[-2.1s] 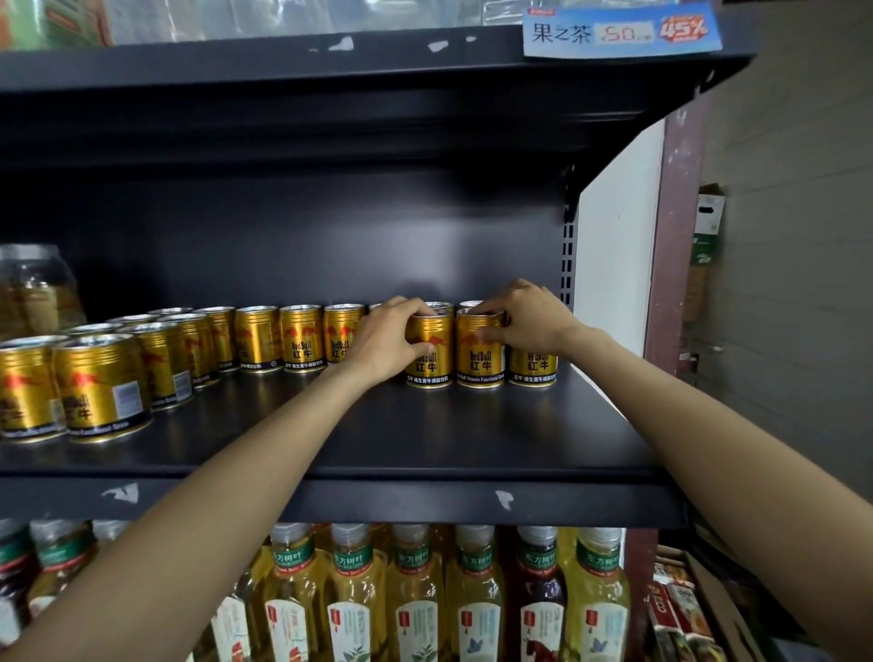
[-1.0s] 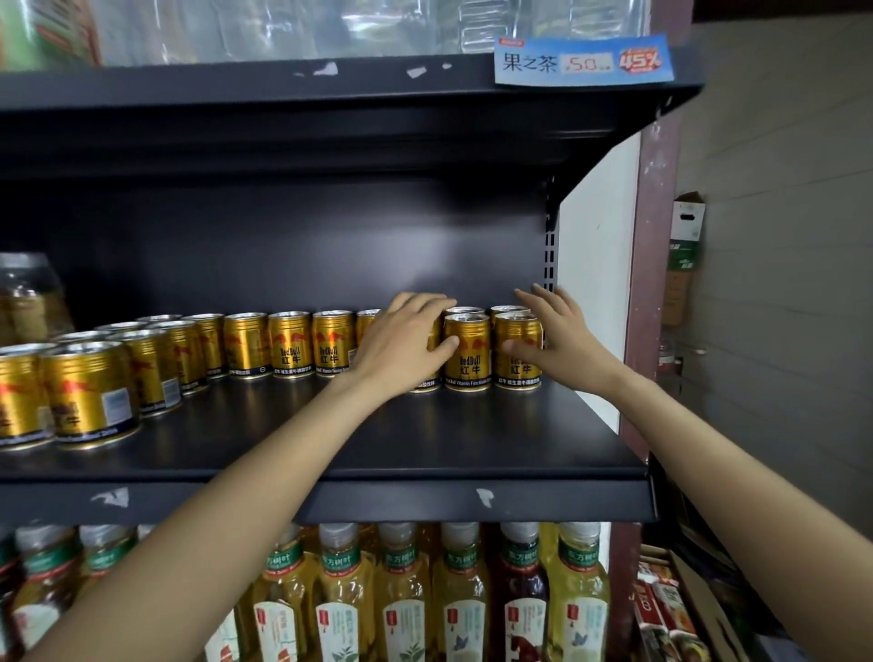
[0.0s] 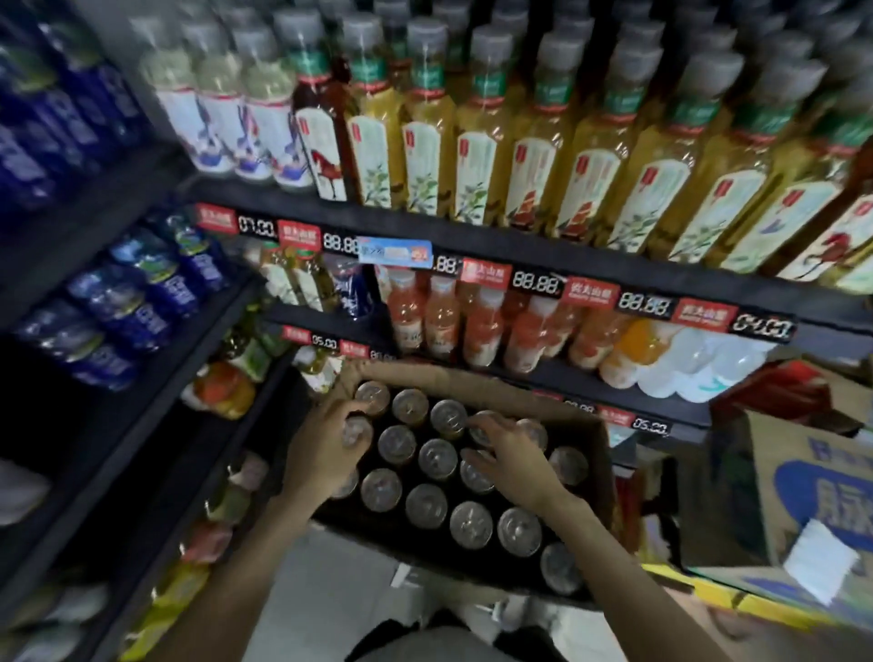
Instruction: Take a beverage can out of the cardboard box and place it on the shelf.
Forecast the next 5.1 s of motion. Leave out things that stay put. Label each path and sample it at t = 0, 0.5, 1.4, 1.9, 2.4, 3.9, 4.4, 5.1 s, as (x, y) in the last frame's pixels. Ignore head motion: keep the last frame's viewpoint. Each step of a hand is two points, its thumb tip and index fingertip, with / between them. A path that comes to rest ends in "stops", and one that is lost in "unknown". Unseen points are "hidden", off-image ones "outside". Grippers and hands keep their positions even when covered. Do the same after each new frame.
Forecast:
gold Red Bull can: (355, 433) (350, 439) (387, 318) outside outside outside outside outside
gold Red Bull can: (397, 444) (390, 444) (473, 331) (872, 35) outside outside outside outside
left hand: (369, 433)/(367, 412) (366, 477)/(371, 431) (392, 312)/(385, 263) outside outside outside outside outside
right hand: (461, 448)/(463, 419) (407, 450)/(386, 409) (480, 310)/(488, 296) outside outside outside outside outside

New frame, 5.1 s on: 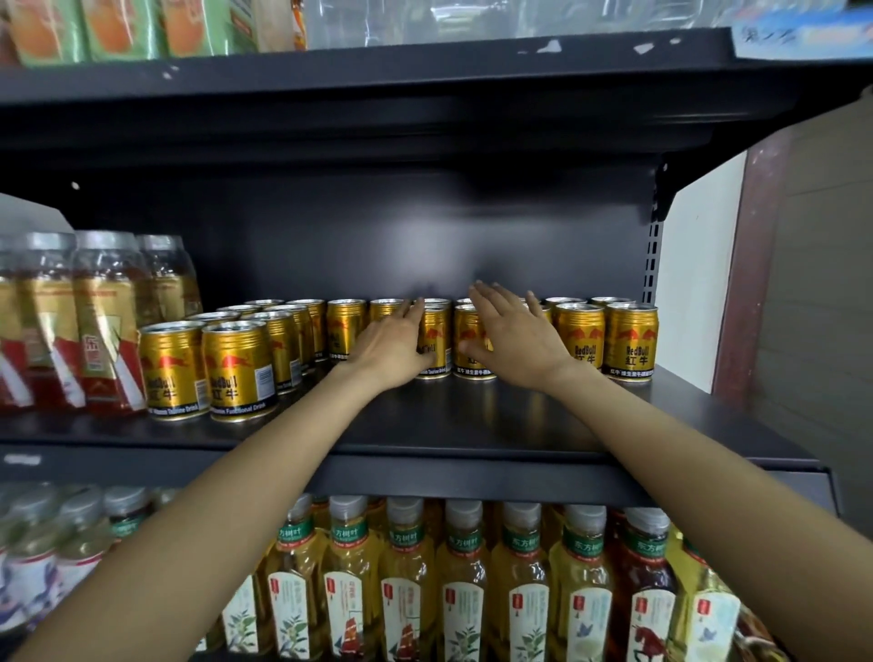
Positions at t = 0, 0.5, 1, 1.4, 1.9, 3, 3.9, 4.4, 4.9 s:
gold Red Bull can: outside outside outside outside outside (185, 507) (356, 358) (333, 344) (336, 342)
gold Red Bull can: outside outside outside outside outside (282, 566) (404, 356) (374, 344) (372, 341)
left hand: (438, 351)/(423, 292) (271, 653)/(301, 635) outside outside outside (179, 476)/(178, 426) (376, 365)/(353, 304) (337, 361)/(330, 307) (323, 361)/(327, 311)
right hand: (460, 337)/(470, 281) (445, 618)/(428, 597) outside outside outside (274, 503)/(320, 467) (380, 328)/(427, 338) (347, 335)/(372, 302) (379, 364)/(354, 325)

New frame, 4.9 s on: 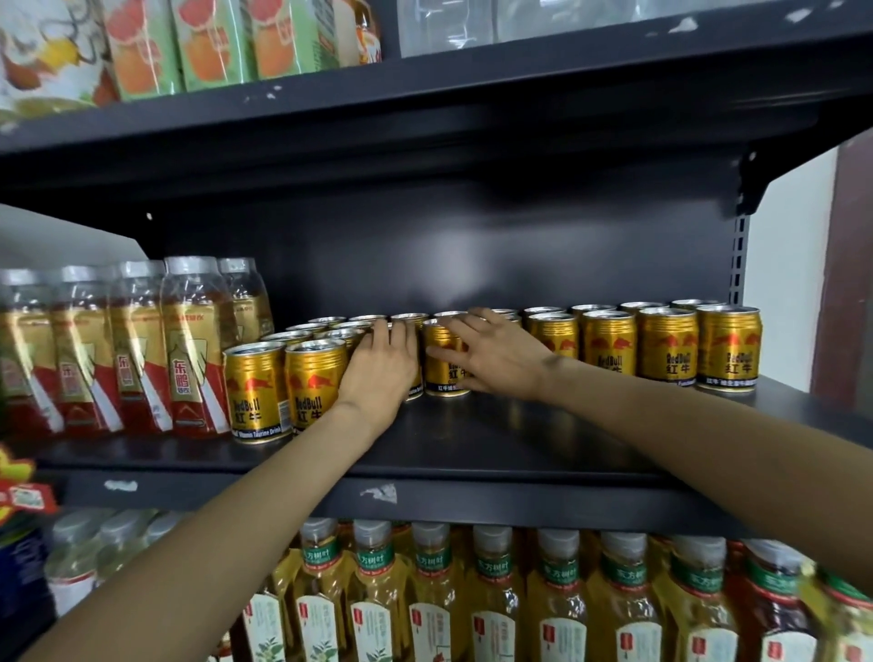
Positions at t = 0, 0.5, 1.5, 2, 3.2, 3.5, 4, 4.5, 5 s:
gold Red Bull can: (445, 356) (447, 355) (419, 368) (419, 368) (419, 368) (419, 368) (419, 368) hidden hidden
gold Red Bull can: outside outside outside outside outside outside (256, 587) (428, 398) (433, 391)
gold Red Bull can: outside outside outside outside outside outside (419, 615) (517, 378) (514, 387)
left hand: (395, 378)/(397, 327) (402, 377)/(409, 309) (416, 365)/(423, 326) outside outside outside (288, 500)/(298, 443) (472, 341)/(431, 325) (462, 405)/(454, 327)
right hand: (453, 380)/(425, 340) (453, 377)/(429, 331) (447, 355)/(440, 310) outside outside outside (409, 579)/(436, 491) (478, 334)/(549, 310) (504, 398)/(518, 324)

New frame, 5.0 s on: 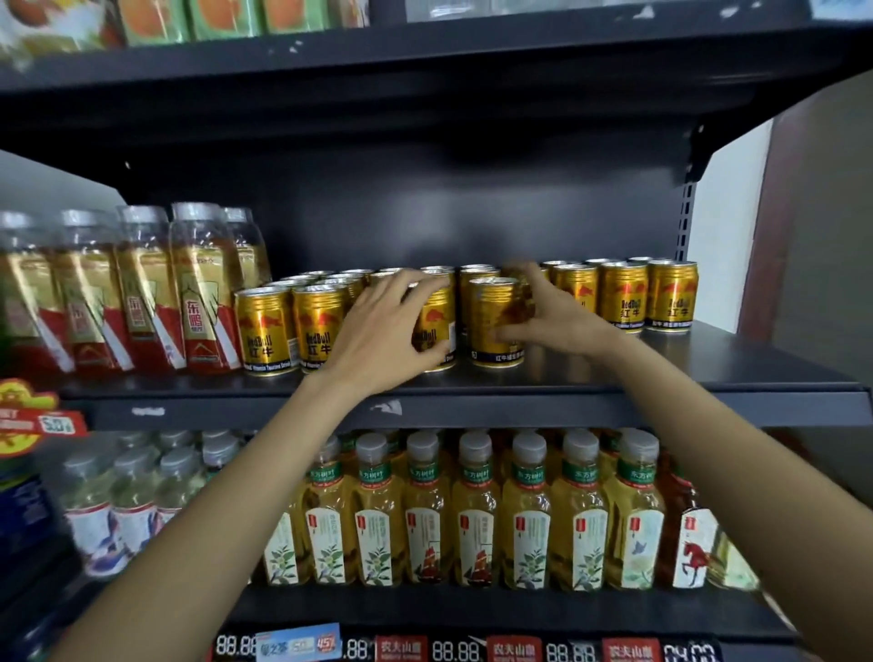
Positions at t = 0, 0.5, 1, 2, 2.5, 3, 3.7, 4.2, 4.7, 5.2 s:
gold Red Bull can: (430, 324) (410, 314) (395, 312) (388, 313) stops
gold Red Bull can: (496, 322) (458, 315) (442, 312) stops
gold Red Bull can: outside outside outside outside outside outside outside (376, 607) (494, 306) (518, 316)
gold Red Bull can: outside outside outside outside outside outside outside (511, 621) (586, 305) (594, 309)
left hand: (454, 336)/(447, 270) (416, 328)/(423, 265) (402, 327)/(406, 263) (424, 315)/(427, 287) outside outside outside (387, 553)/(378, 531) (539, 248)/(494, 270) (560, 275)/(484, 265)
right hand: (489, 331)/(500, 270) (444, 322)/(486, 268) (423, 320)/(467, 265) (481, 322)/(480, 285) outside outside outside (501, 542)/(516, 545) (583, 249)/(574, 253) (586, 270)/(608, 259)

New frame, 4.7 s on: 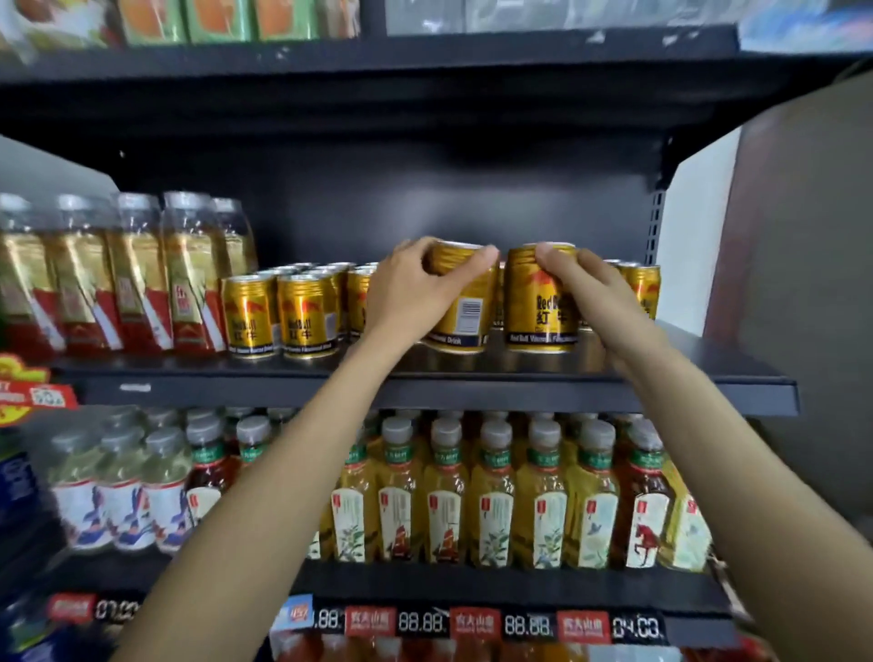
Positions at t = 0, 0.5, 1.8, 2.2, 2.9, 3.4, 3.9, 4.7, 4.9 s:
gold Red Bull can: (458, 296) (491, 308) (471, 305) stops
gold Red Bull can: (542, 298) (559, 304) (514, 305) stops
gold Red Bull can: outside outside outside outside outside outside outside (452, 463) (506, 346)
gold Red Bull can: outside outside outside outside outside outside outside (555, 438) (601, 334)
left hand: (498, 244)/(462, 264) (528, 272)/(459, 261) (476, 312)/(474, 261) (473, 308)/(471, 287) outside outside outside (465, 417)/(457, 406) (528, 295)/(507, 295)
right hand: (539, 246)/(536, 251) (551, 268)/(575, 259) (496, 307)/(538, 261) (528, 327)/(535, 297) outside outside outside (545, 400)/(538, 410) (598, 295)/(586, 313)

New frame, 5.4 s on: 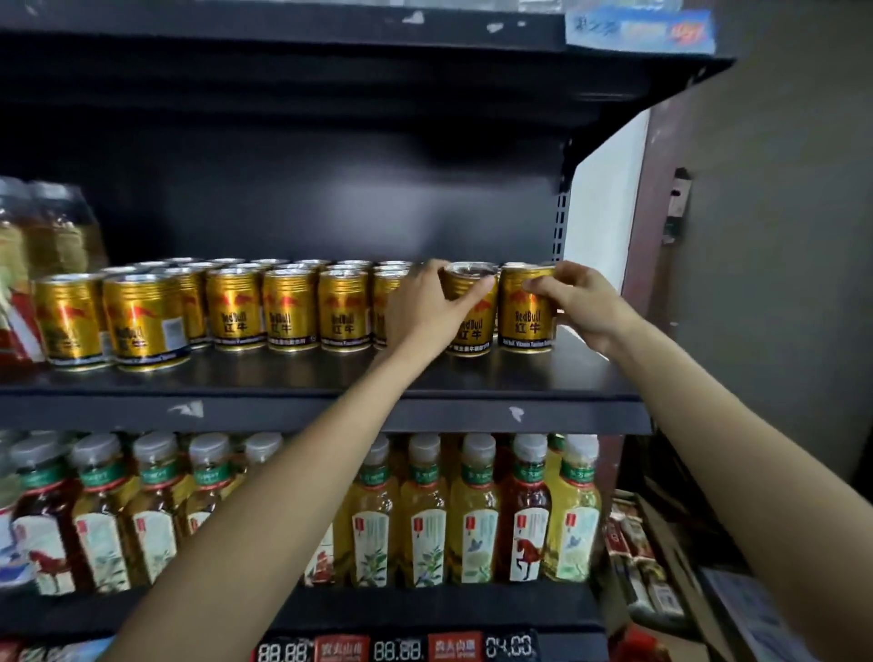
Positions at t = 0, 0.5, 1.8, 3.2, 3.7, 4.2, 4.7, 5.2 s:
gold Red Bull can: (469, 308) (468, 317) (448, 307) stops
gold Red Bull can: (527, 307) (521, 317) (499, 309) stops
gold Red Bull can: hidden hidden hidden outside outside (351, 565) (557, 303) (574, 308)
gold Red Bull can: hidden hidden hidden outside outside (500, 643) (654, 325) (632, 323)
left hand: (493, 272)/(448, 259) (488, 329)/(477, 263) (307, 376)/(330, 376) outside outside (366, 501)/(374, 476) (581, 260)/(547, 245) (598, 280)/(564, 254)
right hand: (522, 285)/(529, 281) (503, 321)/(528, 271) (471, 406)/(466, 401) outside outside (477, 587)/(470, 551) (635, 290)/(633, 279) (627, 291)/(626, 288)

